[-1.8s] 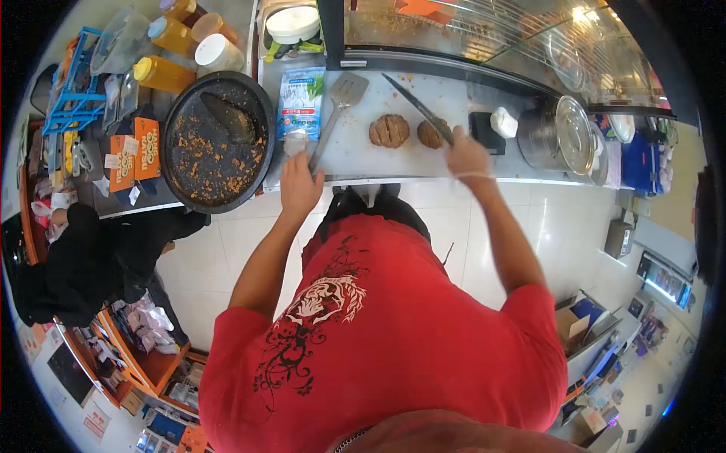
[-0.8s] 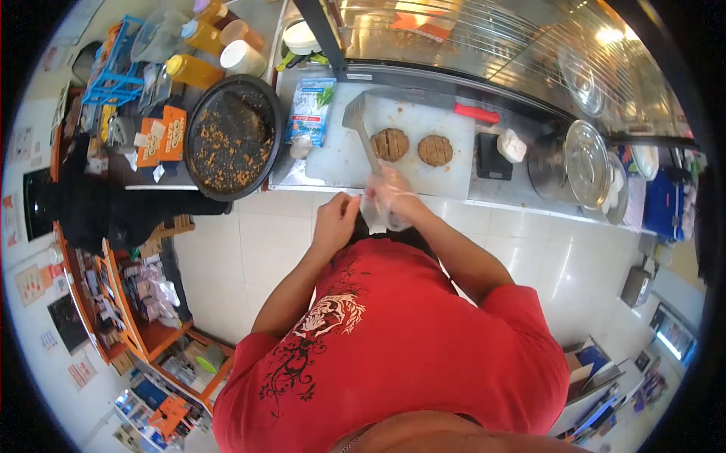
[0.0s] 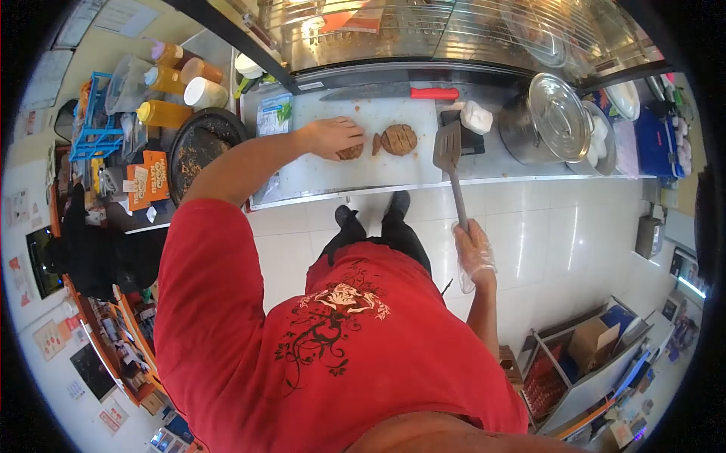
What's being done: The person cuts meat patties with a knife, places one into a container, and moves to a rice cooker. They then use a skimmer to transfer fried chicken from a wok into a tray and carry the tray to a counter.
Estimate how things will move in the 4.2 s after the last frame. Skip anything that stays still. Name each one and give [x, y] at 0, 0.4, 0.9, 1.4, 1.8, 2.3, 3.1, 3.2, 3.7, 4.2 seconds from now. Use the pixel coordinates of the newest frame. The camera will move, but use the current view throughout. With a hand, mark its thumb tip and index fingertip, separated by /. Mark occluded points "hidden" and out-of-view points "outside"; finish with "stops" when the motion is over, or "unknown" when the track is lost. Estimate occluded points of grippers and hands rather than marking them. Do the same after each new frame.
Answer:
gray slotted spatula: [455, 181] [425, 168] [372, 205] [343, 187] [348, 173] [263, 163] [138, 219] [139, 219] [146, 228] [146, 225]
sliced meat patty: [349, 147] [336, 148] [335, 148] [329, 152] [326, 147] [225, 157] [125, 209] [125, 208] [131, 212] [130, 214]
left hand: [339, 157]/[366, 140] [338, 165]/[340, 123] [333, 148]/[338, 127] [327, 141]/[329, 133] [323, 140]/[322, 125] [182, 186]/[173, 173] [114, 261]/[114, 253] [117, 264]/[117, 256] [143, 269]/[145, 264] [159, 288]/[162, 285]
right hand: [458, 228]/[460, 234] [453, 201]/[459, 199] [398, 237]/[402, 229] [360, 225]/[364, 221] [373, 202]/[380, 199] [302, 184]/[302, 170] [147, 244]/[148, 235] [148, 245]/[149, 235] [153, 252]/[158, 247] [152, 243]/[158, 241]

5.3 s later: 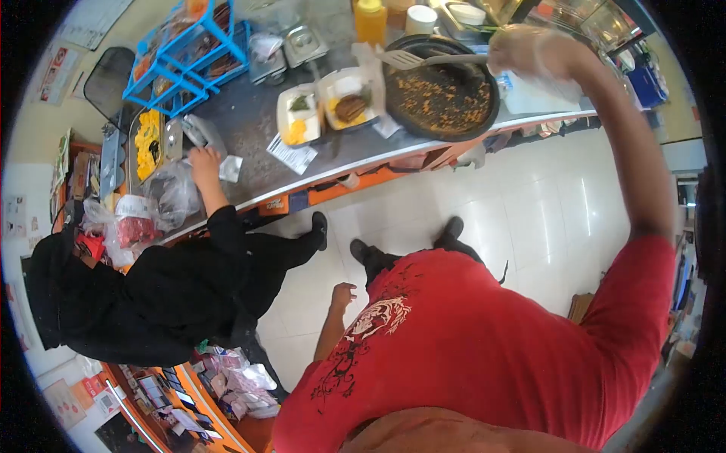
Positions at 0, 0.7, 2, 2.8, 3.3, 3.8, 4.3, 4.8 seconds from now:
gray slotted spatula: [437, 60] [606, 93] [598, 81] [591, 85] [580, 82] [572, 72] [491, 52] [305, 48]
sliced meat patty: [557, 85] [557, 85] [559, 84] [557, 77] [565, 72] [548, 63] [454, 45] [276, 73]
left hand: [351, 288]/[355, 287] [555, 106]/[550, 96] [560, 84]/[553, 83] [565, 83]/[550, 68] [572, 77]/[557, 60] [537, 155]/[524, 158] [445, 237]/[434, 236] [349, 123]/[335, 121]
right hand: [499, 64]/[498, 59] [624, 111]/[625, 112] [612, 85]/[609, 83] [605, 92]/[602, 93] [595, 92]/[592, 90] [593, 81]/[588, 76] [535, 59]/[526, 54] [342, 13]/[332, 14]

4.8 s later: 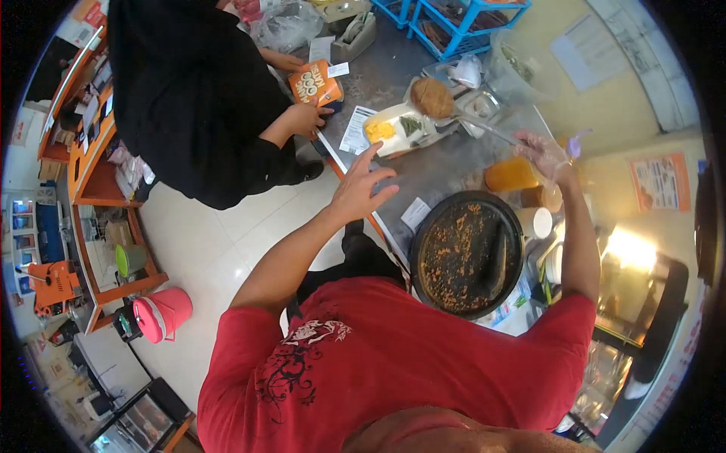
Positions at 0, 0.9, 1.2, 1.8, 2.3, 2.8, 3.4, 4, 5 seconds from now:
gray slotted spatula: [470, 119] [418, 82] [454, 287] [448, 434] outside outside outside hidden outside
sliced meat patty: [432, 97] [385, 132] hidden hidden hidden hidden hidden hidden hidden
white wrapped rice ball: [532, 385] [532, 385] [532, 385] [532, 385] [532, 385] [532, 385] [532, 385] [532, 388] [511, 362]
left hand: [394, 190]/[393, 175] [274, 289]/[274, 291] [267, 309]/[264, 300] [355, 376]/[357, 366] outside/[428, 447] outside [451, 423]/[457, 416] [525, 398]/[540, 386] [500, 385]/[521, 364]
right hand: [518, 148]/[515, 138] [444, 50]/[440, 48] [560, 274]/[564, 241] [426, 447]/[424, 442] outside outside outside outside outside

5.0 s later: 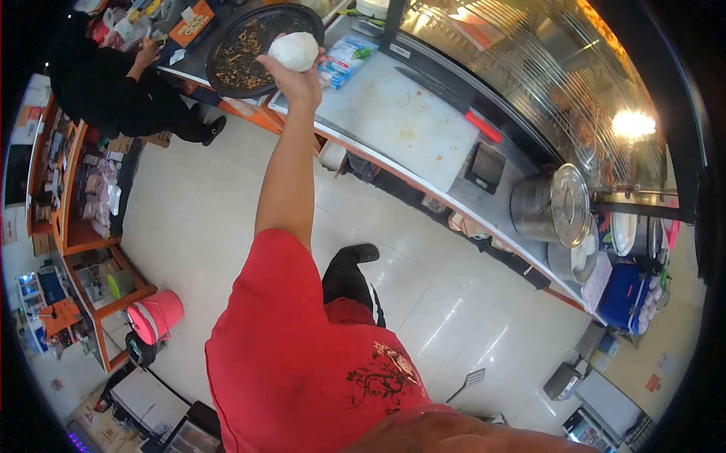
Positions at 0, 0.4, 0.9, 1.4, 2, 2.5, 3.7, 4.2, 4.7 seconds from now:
gray slotted spatula: [463, 387] [453, 385] [402, 421] [362, 434] outside outside outside outside hidden
white wrapped rice ball: [294, 52] [341, 69] [508, 199] [515, 220] hidden hidden hidden hidden hidden
left hand: [254, 60]/[287, 35] [321, 65]/[329, 59] [519, 208]/[520, 193] [518, 247]/[528, 233] [395, 392]/[402, 390] outside outside outside outside
right hand: [433, 408]/[438, 403] [437, 399]/[432, 405] [381, 421]/[377, 424] [334, 425]/[331, 425] [281, 442]/[279, 439] outside outside outside outside

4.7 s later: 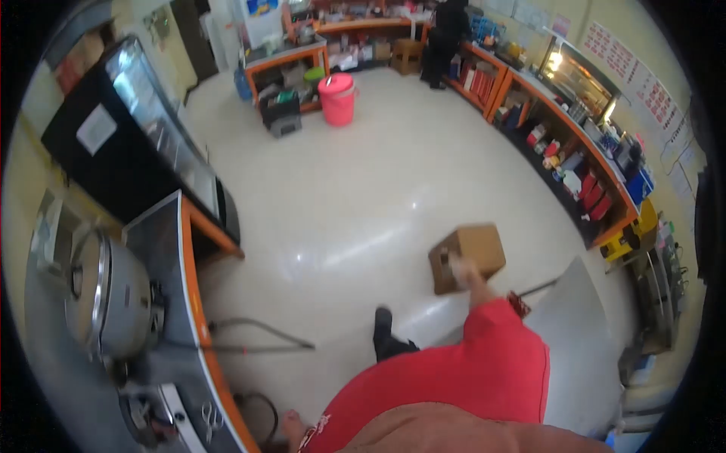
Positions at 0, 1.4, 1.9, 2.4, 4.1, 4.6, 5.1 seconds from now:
left hand: [295, 409]/[294, 409] [511, 88]/[510, 92] [527, 76]/[525, 77] [541, 69]/[541, 72] [508, 99]/[508, 102] [482, 137]/[481, 141] [460, 197]/[460, 199]
right hand: [458, 245]/[456, 245] [528, 91]/[515, 90] [540, 76]/[530, 76] [558, 83]/[557, 83] [447, 99]/[447, 99] [403, 105]/[403, 106] [366, 155]/[368, 157]

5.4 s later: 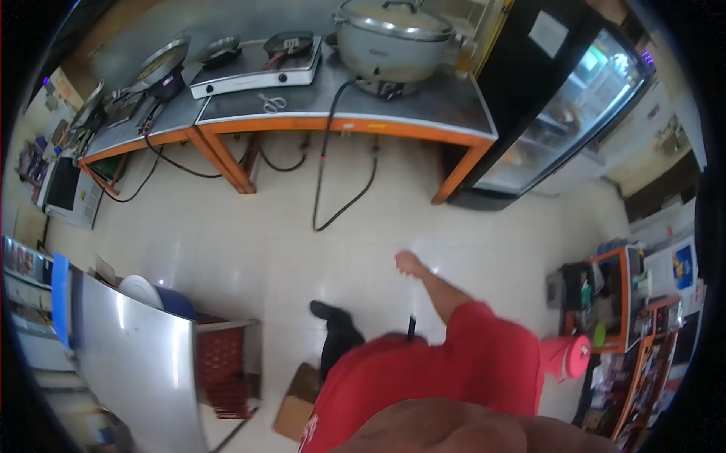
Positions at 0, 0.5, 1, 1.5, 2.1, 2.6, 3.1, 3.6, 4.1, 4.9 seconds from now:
left hand: [309, 392]/[311, 392] [200, 164]/[196, 149] [192, 237]/[193, 238] [361, 109]/[362, 112] [393, 93]/[394, 103] [384, 111]/[382, 112] [250, 181]/[247, 188] [260, 261]/[261, 266] [120, 213]/[121, 216] [111, 252]/[114, 255]
right hand: [395, 264]/[392, 263] [201, 160]/[191, 172] [341, 24]/[343, 29] outside/[394, 5] outside outside [393, 104]/[393, 107] [331, 145]/[332, 153] [211, 152]/[213, 155] [110, 131]/[113, 130]

